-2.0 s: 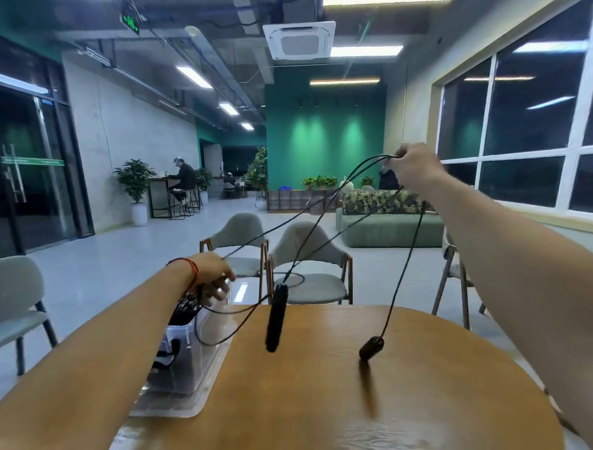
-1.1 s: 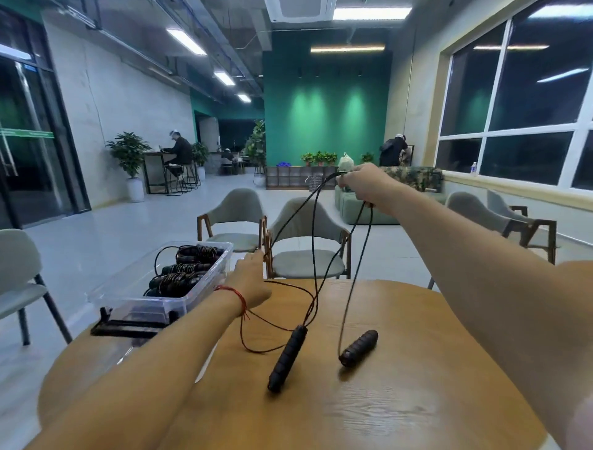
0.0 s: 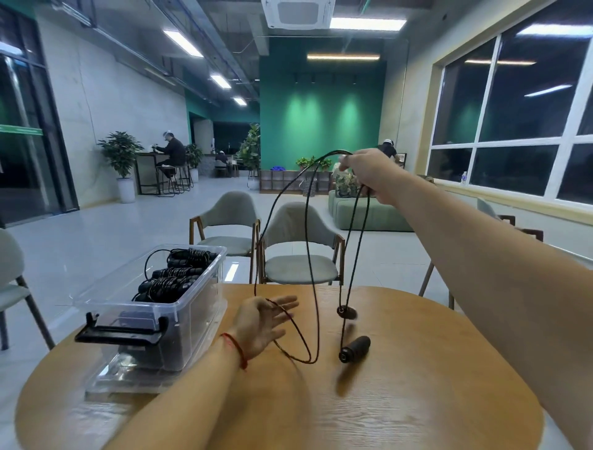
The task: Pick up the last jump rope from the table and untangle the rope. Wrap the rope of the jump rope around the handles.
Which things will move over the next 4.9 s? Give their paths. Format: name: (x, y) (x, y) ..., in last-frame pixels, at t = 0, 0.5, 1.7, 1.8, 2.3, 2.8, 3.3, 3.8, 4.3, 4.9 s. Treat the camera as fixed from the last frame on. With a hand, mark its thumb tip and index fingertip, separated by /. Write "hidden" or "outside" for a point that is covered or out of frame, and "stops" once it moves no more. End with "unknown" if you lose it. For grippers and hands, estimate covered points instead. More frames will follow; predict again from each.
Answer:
black jump rope with foam handles: (324, 288) (343, 317) (339, 343) (338, 343) (342, 335) (377, 355) (388, 358) (382, 353) (396, 361) (310, 310)
left hand: (276, 309)/(297, 307) (238, 252)/(244, 262) (283, 228)/(297, 244) (281, 230)/(290, 244) (323, 278)/(325, 291) (289, 286)/(284, 290) (392, 353)/(374, 331) (364, 366)/(387, 353) (383, 385)/(409, 369) (320, 288)/(318, 294)
right hand: (343, 163)/(341, 172) (368, 226)/(372, 229) (281, 245)/(287, 254) (285, 253)/(292, 262) (312, 244)/(307, 253) (322, 276)/(323, 286) (374, 331)/(366, 320) (357, 283)/(355, 274) (391, 316)/(380, 318) (354, 283)/(353, 291)

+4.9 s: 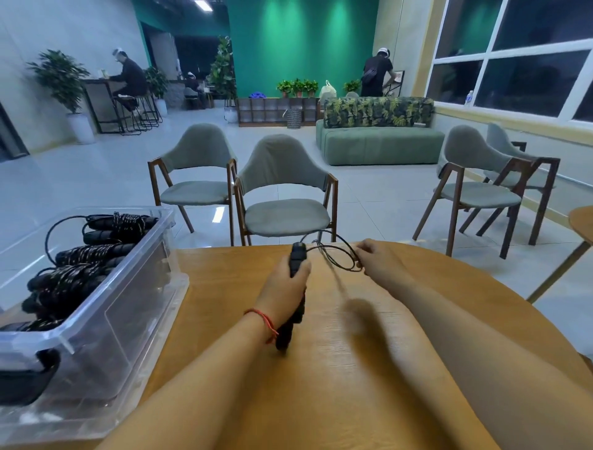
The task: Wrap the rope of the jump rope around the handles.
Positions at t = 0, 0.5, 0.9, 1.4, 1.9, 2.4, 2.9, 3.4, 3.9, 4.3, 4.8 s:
black jump rope with foam handles: (296, 289) (259, 280) (255, 283) (255, 304) (256, 300) (242, 264) (229, 264) (222, 261) (237, 259) (210, 252) (208, 255)
left hand: (310, 262)/(306, 268) (250, 256)/(266, 254) (254, 262)/(273, 263) (271, 284)/(282, 283) (274, 281)/(285, 300) (255, 259)/(259, 245) (233, 242)/(236, 245) (228, 251)/(219, 243) (251, 269)/(240, 253) (225, 245)/(223, 245) (219, 244)/(219, 246)
right hand: (355, 248)/(354, 258) (265, 271)/(263, 275) (262, 274)/(267, 275) (282, 290)/(266, 270) (281, 291)/(267, 264) (291, 258)/(291, 264) (275, 277)/(284, 287) (277, 277)/(288, 284) (281, 273)/(291, 283) (268, 279)/(275, 286) (276, 274)/(286, 288)

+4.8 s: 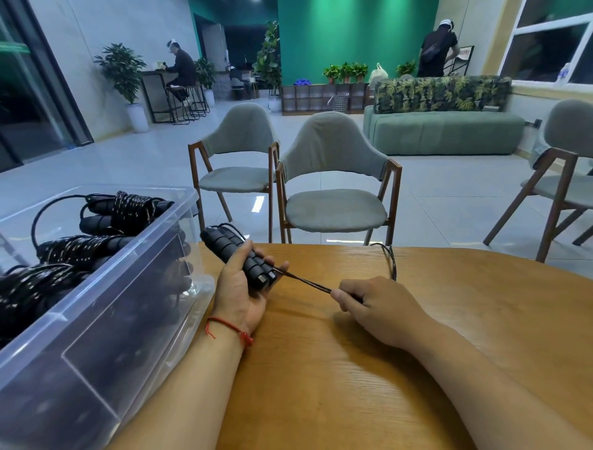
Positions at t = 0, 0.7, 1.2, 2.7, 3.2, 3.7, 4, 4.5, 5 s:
black jump rope with foam handles: (241, 257) (363, 314) (311, 264) (323, 270) (266, 256) (349, 303) (366, 323) (317, 271) (288, 264)
left hand: (256, 242)/(256, 245) (359, 304)/(364, 303) (295, 267)/(314, 266) (301, 271)/(315, 262) (247, 257)/(258, 252) (343, 287)/(344, 296) (361, 307)/(364, 295) (300, 269)/(321, 272) (265, 254)/(277, 267)
right hand: (334, 291)/(347, 312) (332, 275)/(349, 279) (353, 273)/(353, 294) (341, 281)/(337, 283) (323, 283)/(334, 295) (339, 263)/(353, 271) (338, 278)/(358, 290) (340, 279)/(343, 298) (323, 284)/(335, 293)

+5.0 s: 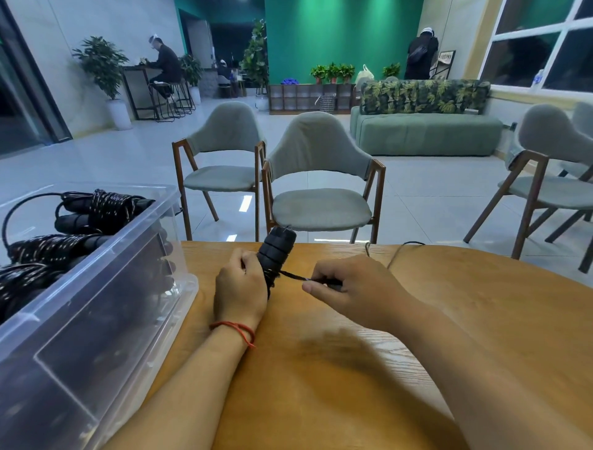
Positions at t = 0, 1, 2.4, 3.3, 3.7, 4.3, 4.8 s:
black jump rope with foam handles: (271, 262) (345, 310) (305, 270) (300, 263) (313, 250) (317, 274) (312, 240)
left hand: (249, 253)/(261, 265) (350, 306)/(341, 273) (312, 272)/(312, 266) (295, 251)/(308, 243) (310, 267)/(295, 222) (298, 248)/(337, 262) (329, 259)/(294, 238)
right hand: (305, 281)/(318, 290) (333, 274)/(354, 282) (313, 274)/(325, 275) (336, 258)/(334, 278) (316, 251)/(312, 261) (338, 244)/(322, 264) (331, 241)/(325, 264)

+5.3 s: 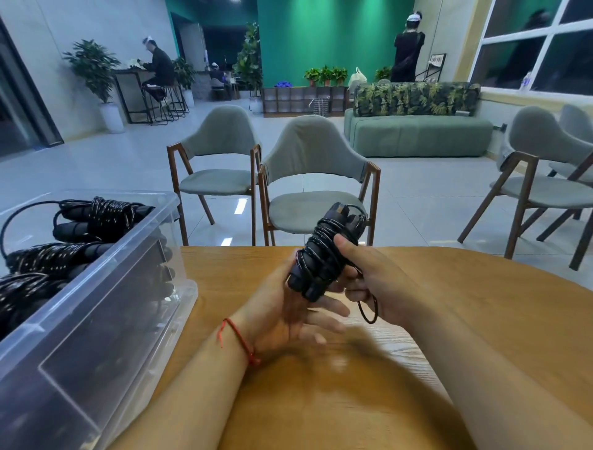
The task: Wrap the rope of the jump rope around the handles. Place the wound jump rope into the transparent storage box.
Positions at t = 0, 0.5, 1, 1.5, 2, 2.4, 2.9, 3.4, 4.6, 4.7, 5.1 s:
black jump rope with foam handles: (324, 252) (314, 251) (306, 236) (220, 182) outside outside outside outside (10, 329) (6, 314) (162, 259)
transparent storage box with black latches: (79, 315) (79, 315) (79, 315) (79, 315) (79, 315) (79, 315) (79, 315) (79, 315) (65, 315) (64, 296) (272, 244)
left hand: (304, 251)/(343, 285) (314, 262)/(309, 255) (327, 253)/(294, 253) (256, 245)/(198, 216) outside outside outside outside outside (7, 179)/outside (277, 143)/(240, 136)
right hand: (335, 237)/(333, 262) (338, 235)/(315, 258) (305, 248)/(307, 231) (222, 189)/(215, 167) outside outside outside outside (85, 284)/(79, 300) (93, 279)/(73, 302) (238, 248)/(296, 288)

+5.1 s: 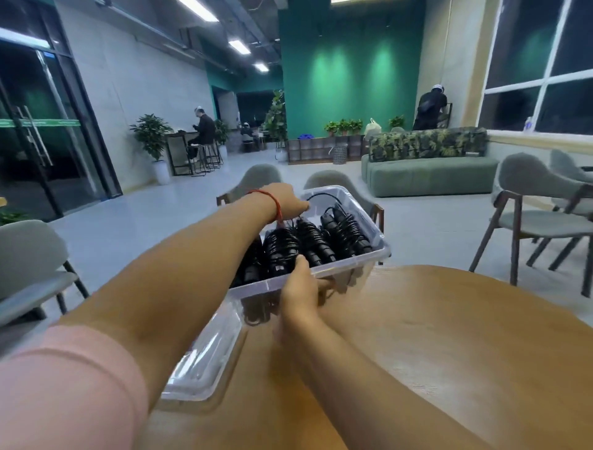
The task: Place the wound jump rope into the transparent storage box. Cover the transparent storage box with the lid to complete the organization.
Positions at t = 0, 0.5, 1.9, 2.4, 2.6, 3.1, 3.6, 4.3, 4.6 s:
black jump rope with foam handles: (250, 263) hidden (291, 272) (291, 272) (291, 272) (291, 272) (291, 272) hidden hidden
transparent storage box with black latches: (306, 255) (348, 294) (341, 304) stops
transparent box lid with black handle: (199, 357) (199, 357) (180, 336) (170, 228) (212, 175) (352, 161) (341, 241) (330, 252) (336, 260)
left hand: (308, 205)/(289, 200) (366, 247)/(347, 230) (136, 318)/(139, 328) (122, 248)/(122, 247) (171, 182)/(152, 138) (289, 142)/(299, 133) (277, 231)/(298, 229) (303, 278)/(305, 257) (302, 290)/(301, 272)
right hand: (291, 252)/(319, 279) (337, 276)/(371, 322) (204, 313)/(209, 318) (201, 221)/(200, 213) (252, 162)/(246, 156) (383, 138)/(345, 128) (368, 230)/(329, 216) (367, 270)/(334, 258) (353, 290)/(335, 277)

